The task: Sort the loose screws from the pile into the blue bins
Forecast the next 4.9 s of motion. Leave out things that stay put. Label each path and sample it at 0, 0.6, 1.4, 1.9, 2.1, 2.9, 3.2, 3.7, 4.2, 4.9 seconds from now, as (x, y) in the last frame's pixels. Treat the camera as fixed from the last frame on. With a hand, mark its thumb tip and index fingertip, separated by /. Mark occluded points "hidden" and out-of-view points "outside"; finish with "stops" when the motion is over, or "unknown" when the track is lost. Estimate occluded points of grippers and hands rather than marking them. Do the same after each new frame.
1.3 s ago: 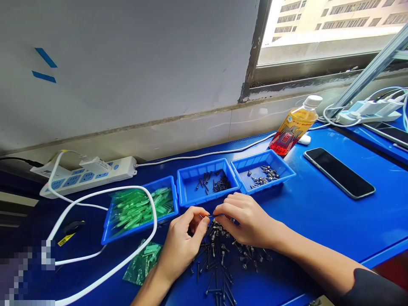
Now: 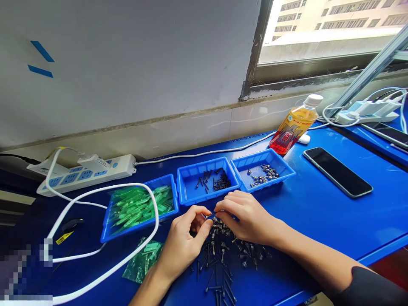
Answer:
small silver screw: hidden hidden hidden (217, 216) (216, 216) (212, 214) (212, 217) (212, 222) (210, 222) (209, 225)
left hand: (210, 220)/(211, 219) (209, 217)/(211, 220) (212, 220)/(214, 220) (213, 222)/(217, 216) (213, 221)/(215, 219) (210, 219)/(213, 216) (212, 221)/(214, 220) (210, 223)/(214, 229) (211, 226)/(213, 226) (212, 229)/(213, 229)
right hand: (217, 212)/(216, 217) (215, 216)/(215, 217) (224, 205)/(221, 202) (221, 216)/(221, 217) (219, 217)/(219, 217) (215, 213)/(215, 215) (215, 217)/(215, 218) (214, 221)/(212, 223) (212, 223)/(213, 224) (211, 223)/(212, 225)

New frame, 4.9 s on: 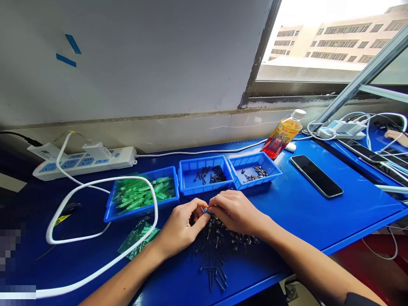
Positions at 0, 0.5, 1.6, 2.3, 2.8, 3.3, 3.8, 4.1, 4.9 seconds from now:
left hand: (209, 213)/(209, 215) (206, 210)/(205, 224) (208, 212)/(207, 217) (206, 211)/(206, 210) (210, 218)/(208, 211) (206, 216)/(208, 217) stops

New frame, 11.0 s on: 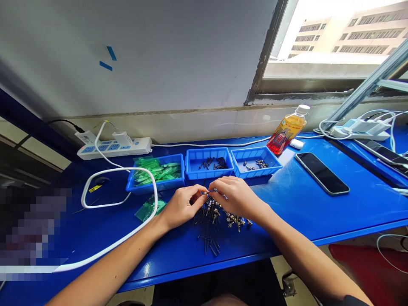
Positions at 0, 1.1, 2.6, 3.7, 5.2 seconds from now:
small silver screw: (208, 193) (206, 194) (234, 200) hidden hidden
left hand: (207, 196)/(209, 197) (207, 195)/(209, 198) (206, 201)/(206, 207) (205, 201)/(206, 207) (203, 203)/(197, 211)
right hand: (210, 192)/(210, 192) (209, 196)/(213, 199) (232, 169)/(230, 172) (214, 192)/(214, 188) (201, 196)/(187, 193)

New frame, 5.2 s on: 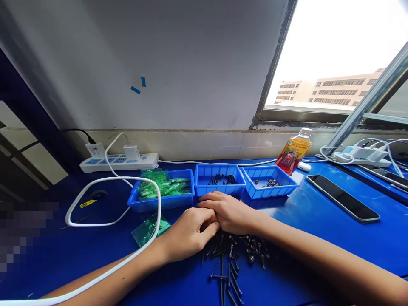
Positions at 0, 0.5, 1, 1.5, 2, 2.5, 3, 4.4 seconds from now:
left hand: (218, 224)/(210, 234) (218, 225)/(211, 237) (219, 222)/(214, 234) (211, 213)/(211, 213) (205, 212)/(212, 204) (210, 208)/(205, 215) (217, 201)/(213, 206) (218, 212)/(211, 221)
right hand: (213, 216)/(197, 212) (215, 214)/(210, 221) (213, 213)/(214, 220) (211, 211)/(206, 215) (214, 202)/(209, 201) (215, 209)/(210, 207) (221, 199)/(217, 202) (220, 207)/(217, 208)

